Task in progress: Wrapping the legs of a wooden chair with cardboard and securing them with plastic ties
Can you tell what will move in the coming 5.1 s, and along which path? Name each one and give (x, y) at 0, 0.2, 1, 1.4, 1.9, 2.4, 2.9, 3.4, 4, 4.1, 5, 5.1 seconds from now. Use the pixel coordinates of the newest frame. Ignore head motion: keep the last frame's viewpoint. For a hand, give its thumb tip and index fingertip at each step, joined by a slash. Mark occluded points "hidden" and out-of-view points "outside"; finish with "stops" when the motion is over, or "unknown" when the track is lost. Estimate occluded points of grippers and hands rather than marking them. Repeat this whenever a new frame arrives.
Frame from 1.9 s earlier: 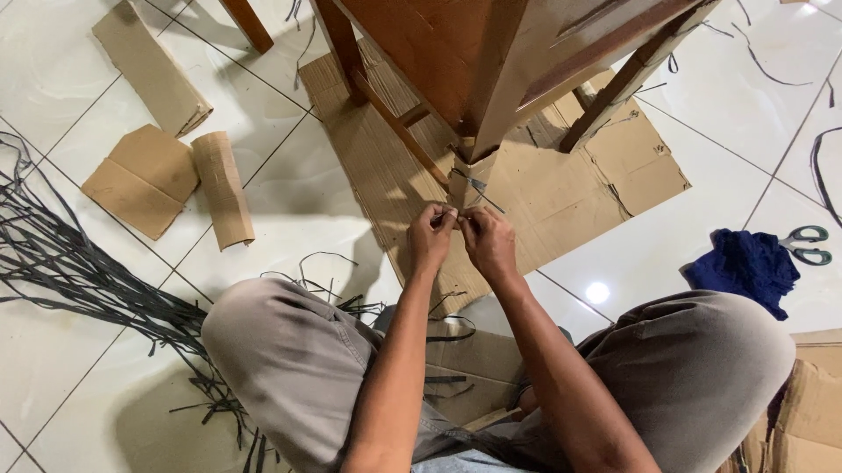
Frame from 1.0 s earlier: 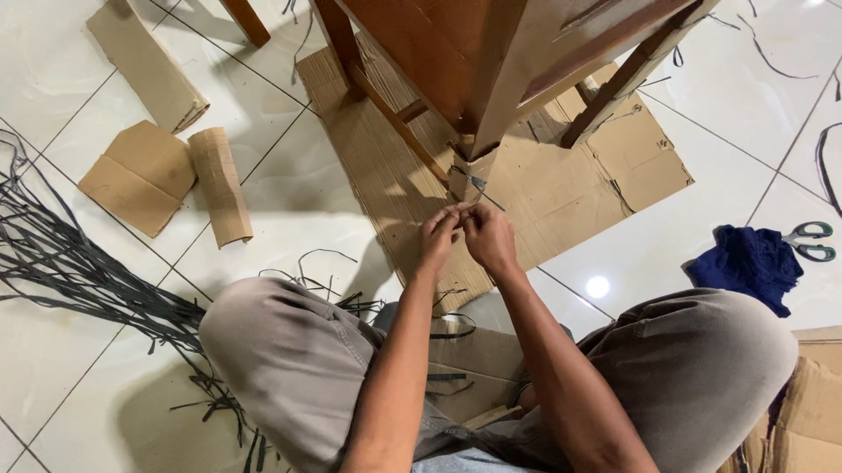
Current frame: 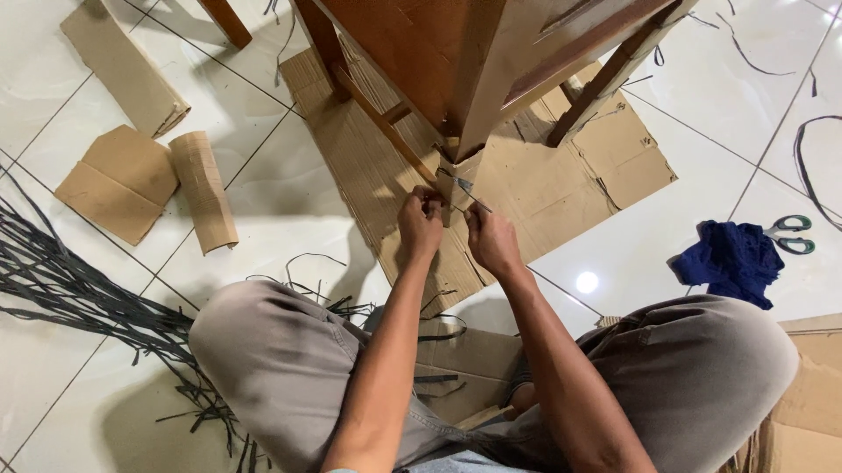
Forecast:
left hand: (435, 201)/(437, 199) (433, 200)/(435, 196) (431, 207)/(431, 207) (452, 220)/(453, 221) (452, 216)/(453, 217) (447, 211)/(453, 208) (446, 216)/(452, 209) (445, 215)/(451, 209) (451, 210)/(442, 205) (450, 209)/(442, 205) (442, 203)/(432, 198) (440, 202)/(430, 196)

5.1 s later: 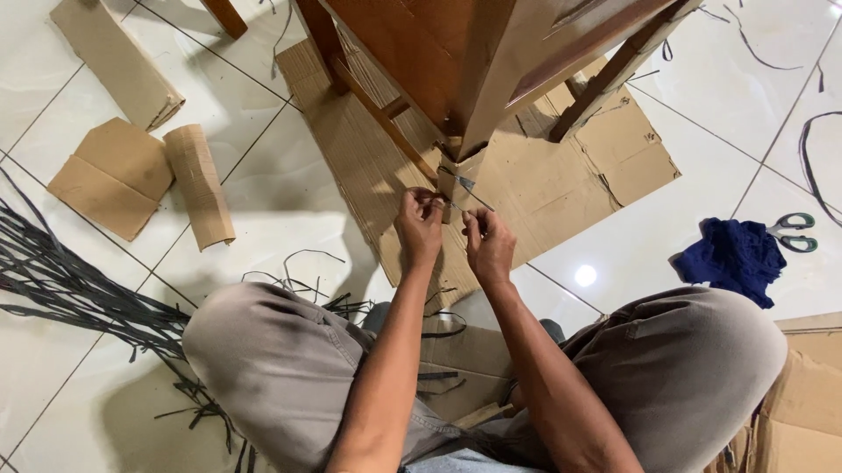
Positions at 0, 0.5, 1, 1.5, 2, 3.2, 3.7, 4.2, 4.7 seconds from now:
left hand: (438, 199)/(429, 193) (433, 195)/(424, 190) (448, 212)/(442, 214) (451, 211)/(451, 209) (449, 210)/(450, 210) (451, 208)/(449, 209) (447, 202)/(447, 205) (443, 203)/(444, 210) (439, 275)/(438, 277)
right hand: (466, 214)/(467, 217) (466, 215)/(467, 222) (482, 210)/(481, 212) (477, 212)/(478, 213) (478, 212)/(478, 214) (476, 214)/(475, 215) (472, 219)/(468, 224) (472, 229)/(470, 235) (482, 266)/(484, 267)

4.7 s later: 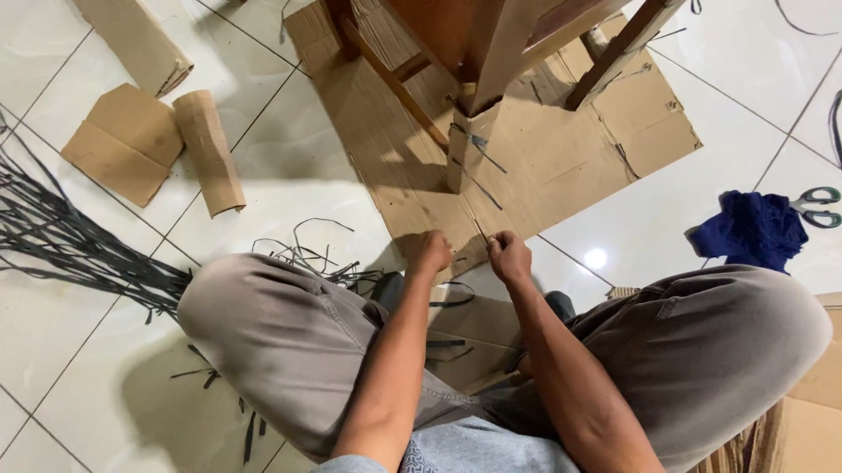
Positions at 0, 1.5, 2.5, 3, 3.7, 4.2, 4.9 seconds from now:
thin black plastic tie: (482, 234) (461, 207) (480, 156) (462, 177) (457, 184) (468, 185) (468, 195)
left hand: (446, 250)/(444, 252) (435, 185)/(436, 192) (427, 158)/(414, 166) (444, 170)/(447, 164) (439, 190)/(437, 193) (441, 192)/(443, 196) (453, 196)/(451, 199)
right hand: (489, 241)/(491, 242) (476, 226)/(472, 232) (496, 159)/(499, 166) (480, 171)/(485, 175) (477, 176)/(481, 176) (478, 193)/(478, 196) (470, 212)/(470, 215)

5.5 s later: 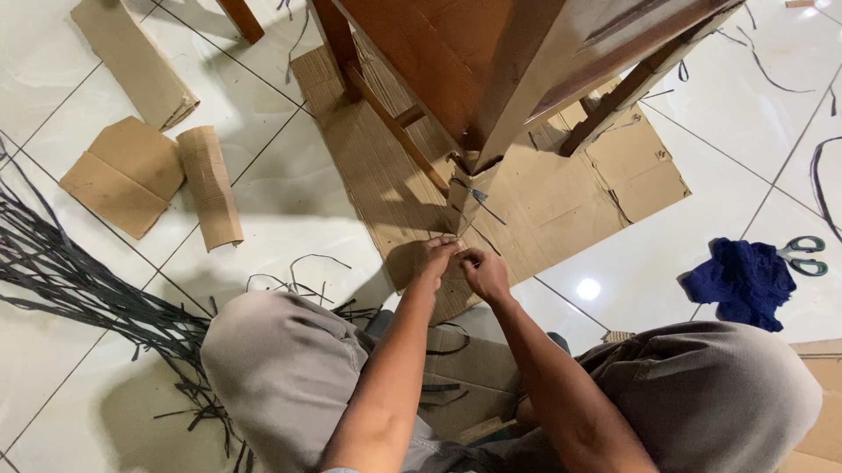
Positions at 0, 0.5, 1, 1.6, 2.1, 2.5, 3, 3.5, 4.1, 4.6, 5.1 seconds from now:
thin black plastic tie: (459, 242) (463, 235) (458, 237) (458, 236) (458, 230) stops
left hand: (461, 245)/(458, 242) (456, 252)/(458, 242) (454, 244)/(454, 240) (451, 236)/(450, 238) (448, 226)/(453, 227) (453, 227)/(457, 230) (455, 240)/(456, 228) (454, 238)/(456, 233) (440, 224)/(440, 227) (439, 228)/(443, 236) (449, 243)/(452, 249)
right hand: (461, 262)/(458, 259) (463, 236)/(462, 237) (464, 248)/(464, 246) (460, 243)/(460, 238) (460, 237)/(460, 236) (460, 234)/(459, 235) (462, 237)/(460, 237) (470, 225)/(463, 231) (475, 221)/(475, 225) (464, 237)/(461, 231) (465, 230)/(464, 230)

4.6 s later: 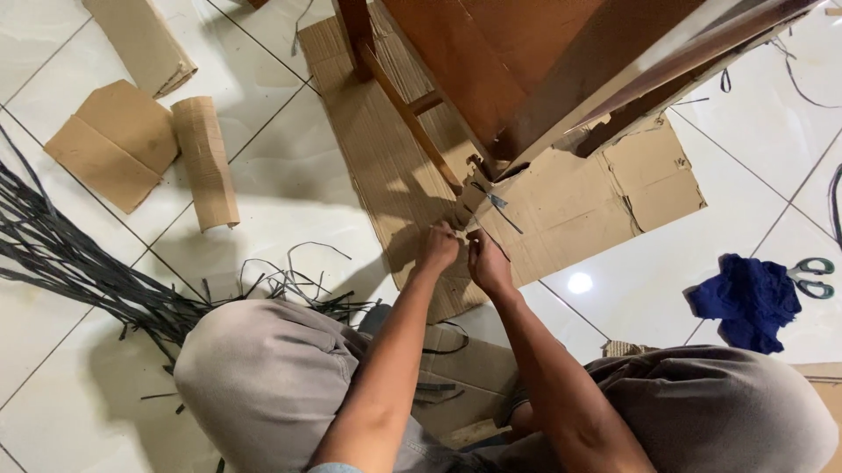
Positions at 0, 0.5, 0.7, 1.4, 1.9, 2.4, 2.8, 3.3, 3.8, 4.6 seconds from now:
left hand: (446, 232)/(449, 240) (457, 251)/(459, 256) (455, 255)/(457, 257) (437, 221)/(435, 222) (448, 220)/(441, 220) (465, 233)/(467, 235) (458, 228)/(459, 228) (452, 229)/(455, 232) (454, 234)/(454, 235) (450, 229)/(438, 223)
right hand: (472, 245)/(469, 238) (474, 236)/(472, 236) (474, 238)/(471, 238) (476, 237)/(473, 237) (481, 233)/(474, 232) (484, 233)/(475, 232) (478, 243)/(475, 240) (480, 227)/(479, 234) (471, 236)/(467, 231) (469, 236)/(469, 232)

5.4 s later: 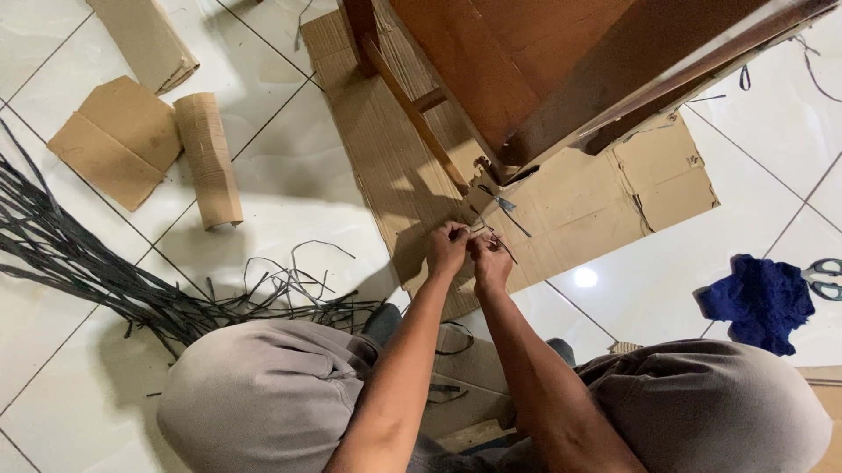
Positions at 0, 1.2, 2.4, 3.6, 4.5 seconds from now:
thin black plastic tie: (475, 231) (475, 233) (470, 231) (474, 237) (462, 281)
left hand: (465, 232)/(468, 233) (470, 232)/(469, 234) (456, 225)/(457, 229) (448, 223)/(450, 222) (454, 186)/(448, 167)
right hand: (478, 240)/(476, 239) (477, 233)/(474, 236) (479, 237)/(477, 238) (534, 234)/(524, 239) (469, 104)/(690, 57)

